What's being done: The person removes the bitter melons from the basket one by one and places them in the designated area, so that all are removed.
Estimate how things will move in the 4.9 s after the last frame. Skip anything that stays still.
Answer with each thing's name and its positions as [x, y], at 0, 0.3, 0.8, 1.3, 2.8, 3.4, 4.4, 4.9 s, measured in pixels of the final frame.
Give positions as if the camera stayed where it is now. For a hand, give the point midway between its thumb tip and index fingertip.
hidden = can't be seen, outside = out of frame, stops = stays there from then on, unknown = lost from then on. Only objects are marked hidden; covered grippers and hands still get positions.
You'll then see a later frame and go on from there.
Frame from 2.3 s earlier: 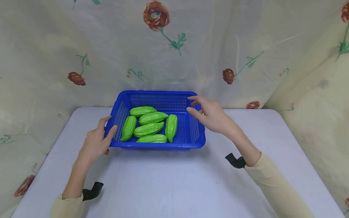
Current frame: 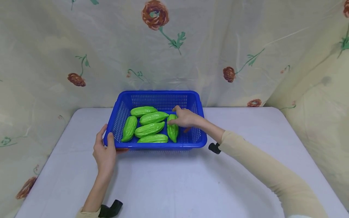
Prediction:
green bitter melon: [173, 128] [173, 128] [175, 126] [182, 111] [207, 109] [206, 113] stops
right hand: [175, 116] [175, 118] [176, 118] [186, 102] [212, 103] [209, 106] stops

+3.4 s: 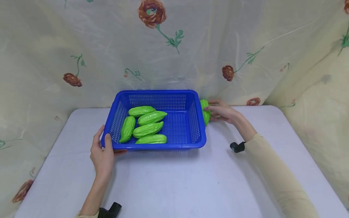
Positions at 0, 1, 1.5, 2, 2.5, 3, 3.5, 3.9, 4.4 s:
right hand: [208, 106] [211, 107] [208, 107] [212, 107] [212, 108] [213, 102] [194, 101] [169, 111] [161, 122]

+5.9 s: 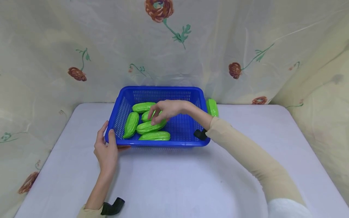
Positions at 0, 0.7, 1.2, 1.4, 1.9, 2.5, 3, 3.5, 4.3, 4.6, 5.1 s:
green bitter melon: [155, 136] [155, 136] [155, 136] [155, 137] [155, 137] [157, 136] [160, 130] [170, 121] [197, 107] [207, 102] [218, 101]
right hand: [156, 121] [157, 130] [159, 132] [159, 133] [160, 133] [160, 132] [164, 123] [177, 115] [206, 104] [216, 100] [226, 101]

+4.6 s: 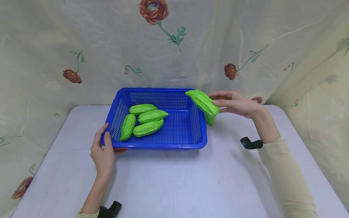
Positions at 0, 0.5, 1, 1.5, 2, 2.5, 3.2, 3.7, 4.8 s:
green bitter melon: [203, 103] [214, 102] [222, 104] [222, 111] [220, 113] stops
right hand: [212, 101] [222, 101] [229, 105] [228, 110] [226, 111] [226, 111] [225, 98] [206, 93] [160, 96]

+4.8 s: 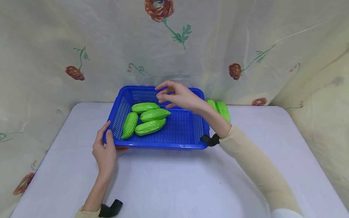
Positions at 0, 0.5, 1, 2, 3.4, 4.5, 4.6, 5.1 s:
green bitter melon: [151, 127] [151, 127] [151, 127] [151, 129] [151, 132] [169, 119] [172, 118] [196, 105]
right hand: [163, 95] [155, 101] [153, 111] [153, 123] [153, 126] [171, 113] [174, 112] [199, 99]

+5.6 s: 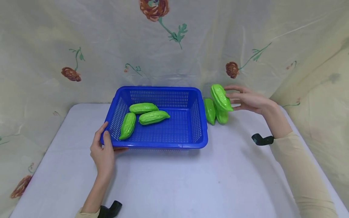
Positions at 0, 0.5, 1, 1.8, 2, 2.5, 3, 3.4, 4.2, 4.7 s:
green bitter melon: [221, 98] [234, 104] [233, 110] [232, 113] stops
right hand: [225, 93] [236, 101] [237, 105] [239, 101] [237, 94] [219, 89] [193, 94] [175, 93] [153, 98] [154, 104]

